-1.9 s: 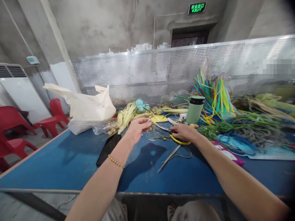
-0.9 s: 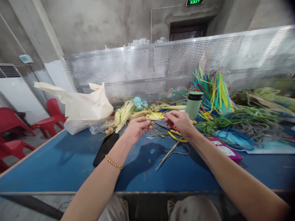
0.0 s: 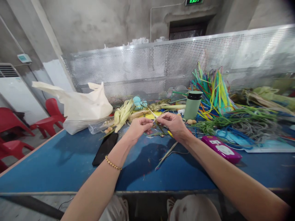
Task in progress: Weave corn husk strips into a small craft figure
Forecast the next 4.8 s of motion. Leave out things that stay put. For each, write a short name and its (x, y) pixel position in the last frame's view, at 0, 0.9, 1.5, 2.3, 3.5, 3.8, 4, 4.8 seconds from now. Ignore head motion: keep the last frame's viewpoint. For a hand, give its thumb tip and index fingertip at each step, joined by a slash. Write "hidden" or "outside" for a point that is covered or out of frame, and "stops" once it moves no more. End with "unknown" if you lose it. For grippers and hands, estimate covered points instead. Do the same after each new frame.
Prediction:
small woven corn husk figure: (156, 121) (155, 121) (155, 122) (156, 121) (155, 125) (155, 125) (149, 123) (141, 120)
scissors with yellow and red handles: (170, 133) (170, 133) (170, 133) (170, 133) (170, 133) (170, 133) (170, 133) (170, 123)
left hand: (156, 125)/(154, 124) (152, 119)/(152, 124) (152, 122)/(152, 123) (152, 116)/(152, 122) (156, 123)/(155, 124) (155, 125)/(153, 125) (152, 121)/(150, 121) (141, 116)/(139, 115)
right hand: (155, 119)/(158, 121) (156, 119)/(159, 120) (156, 119)/(159, 120) (156, 117)/(159, 119) (152, 120)/(155, 122) (156, 116)/(159, 122) (171, 115)/(172, 119) (168, 127)/(169, 123)

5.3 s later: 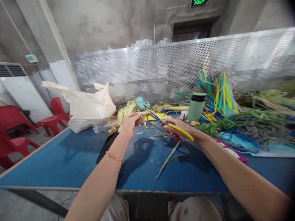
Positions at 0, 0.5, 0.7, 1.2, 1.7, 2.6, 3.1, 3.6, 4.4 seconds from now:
small woven corn husk figure: (142, 118) (143, 119) (143, 120) (157, 123) (146, 121) (146, 123) (146, 123) (151, 120) (160, 124)
scissors with yellow and red handles: (170, 126) (170, 127) (169, 128) (177, 116) (174, 125) (168, 128) (169, 128) (174, 129) (191, 132)
left hand: (142, 115)/(139, 115) (145, 117)/(143, 117) (145, 117)/(143, 116) (157, 122)/(154, 116) (151, 121)/(150, 121) (150, 121)/(152, 122) (150, 121)/(152, 121) (152, 120)/(152, 118) (162, 127)/(160, 125)
right hand: (163, 128)/(163, 127) (160, 129)/(163, 126) (160, 129)/(162, 126) (167, 116)/(170, 113) (164, 124)/(165, 124) (159, 127)/(162, 130) (158, 129)/(161, 130) (174, 128)/(175, 124) (158, 122)/(160, 125)

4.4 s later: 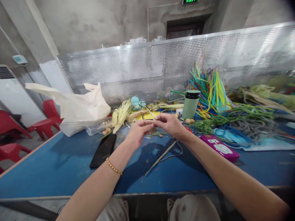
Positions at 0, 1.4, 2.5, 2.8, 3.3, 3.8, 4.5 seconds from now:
left hand: (156, 126)/(154, 124) (152, 124)/(149, 128) (151, 126)/(150, 127) (153, 126)/(151, 129) (153, 126)/(151, 129) (152, 128)/(150, 131) (154, 127)/(150, 128)
right hand: (152, 121)/(154, 124) (150, 128)/(154, 132) (155, 126)/(153, 125) (151, 124)/(153, 128) (152, 124)/(155, 129) stops

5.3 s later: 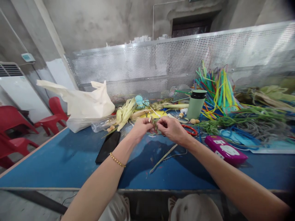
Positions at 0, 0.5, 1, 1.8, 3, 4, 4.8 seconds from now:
left hand: (157, 126)/(155, 127) (156, 126)/(154, 128) (155, 129)/(153, 130) (155, 128)/(154, 129) (160, 122)/(155, 129) (163, 124)/(156, 130) (161, 130)/(155, 131)

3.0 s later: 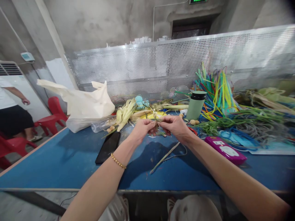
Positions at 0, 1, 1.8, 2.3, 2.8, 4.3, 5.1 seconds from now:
left hand: (160, 123)/(156, 130) (163, 125)/(156, 131) (161, 131)/(155, 132) (160, 129)/(154, 131) (159, 128)/(154, 131) (156, 127)/(154, 129) (159, 126)/(154, 130)
right hand: (157, 123)/(158, 126) (161, 126)/(163, 128) (161, 131)/(162, 130) (159, 130)/(162, 131) (158, 129)/(160, 131) (162, 126)/(162, 127) (157, 125)/(160, 128)

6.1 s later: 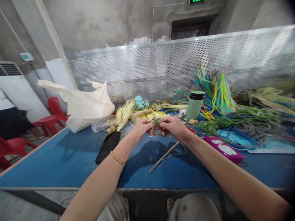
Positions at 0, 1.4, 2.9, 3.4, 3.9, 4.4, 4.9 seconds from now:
left hand: (156, 127)/(153, 128) (159, 128)/(157, 130) (153, 129)/(152, 130) (148, 127)/(151, 126) (157, 124)/(155, 127) stops
right hand: (158, 126)/(160, 128) (160, 126)/(160, 128) (161, 131)/(161, 133) (161, 133)/(163, 134) (154, 128)/(158, 131) (156, 125)/(159, 130) (158, 125)/(158, 128)

